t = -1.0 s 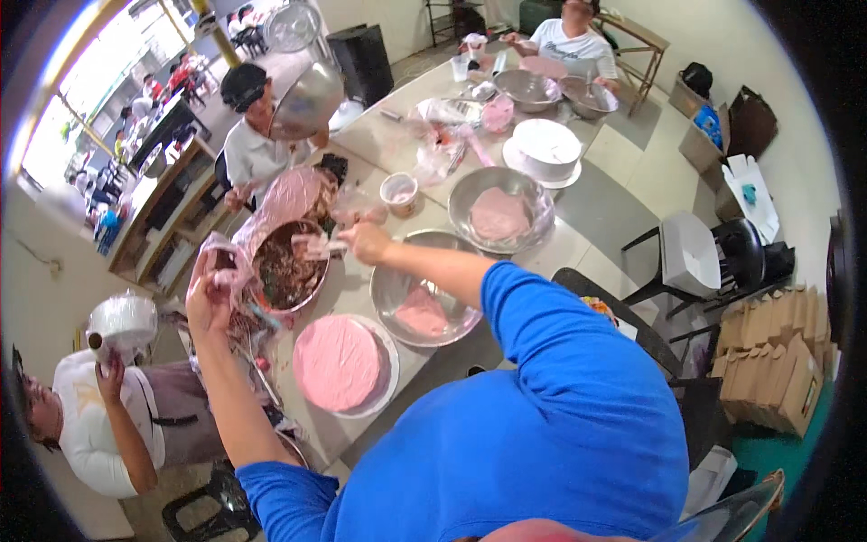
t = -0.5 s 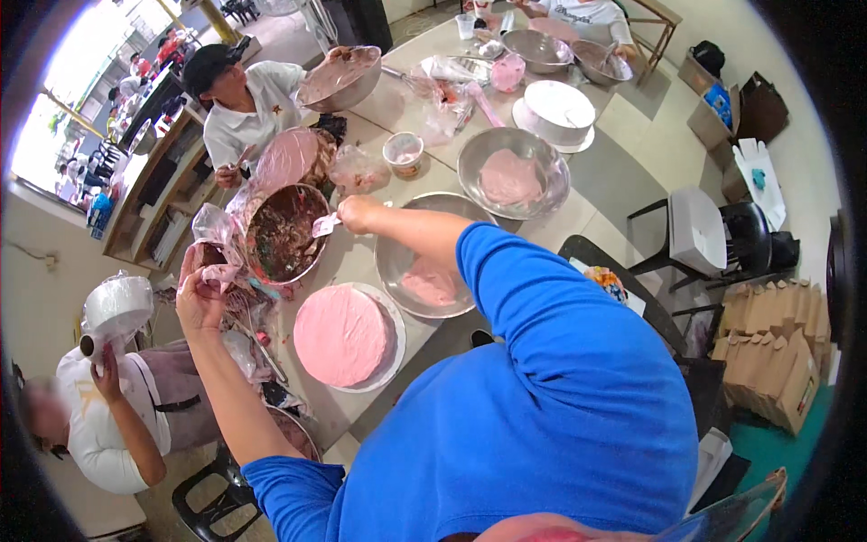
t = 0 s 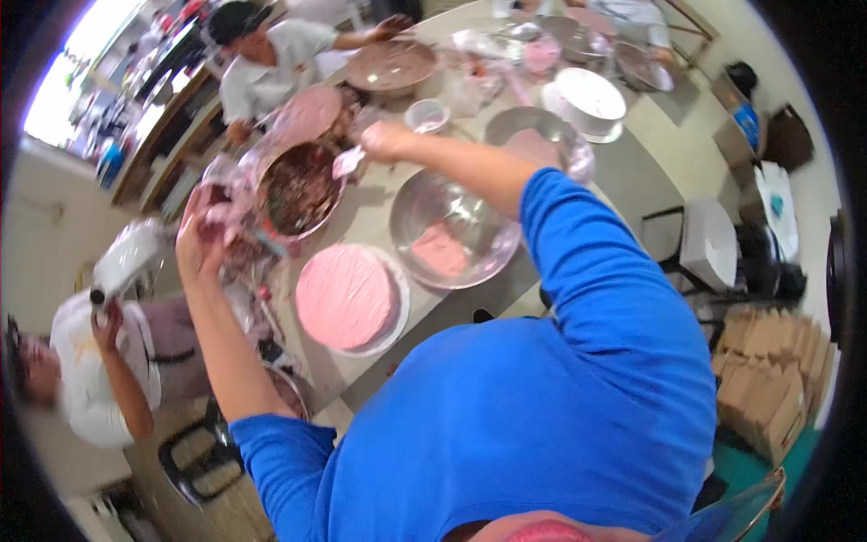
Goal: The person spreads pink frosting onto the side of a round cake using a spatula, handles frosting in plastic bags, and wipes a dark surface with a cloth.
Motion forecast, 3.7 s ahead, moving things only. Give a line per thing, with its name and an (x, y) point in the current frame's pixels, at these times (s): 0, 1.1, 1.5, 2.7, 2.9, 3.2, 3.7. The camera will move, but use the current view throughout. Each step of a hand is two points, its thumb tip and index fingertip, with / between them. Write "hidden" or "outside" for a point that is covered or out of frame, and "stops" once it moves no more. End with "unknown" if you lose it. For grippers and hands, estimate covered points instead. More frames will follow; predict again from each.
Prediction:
plastic piping bag of chocolate frosting: (221, 201) (271, 188) (312, 173) (341, 175) (351, 183) (354, 180) (370, 167)
white spatula: (351, 160) (335, 186) hidden hidden hidden hidden (339, 199)
left hand: (202, 210)/(201, 187) (249, 190)/(252, 162) (280, 166)/(281, 144) (316, 177)/(300, 154) (330, 170)/(312, 142) (337, 167)/(320, 153) (369, 132)/(335, 112)
right hand: (378, 158)/(374, 153) (349, 174)/(342, 168) (333, 171)/(326, 150) (344, 137)/(345, 136) (334, 149)/(335, 146) (362, 135)/(349, 124) (347, 154)/(344, 146)

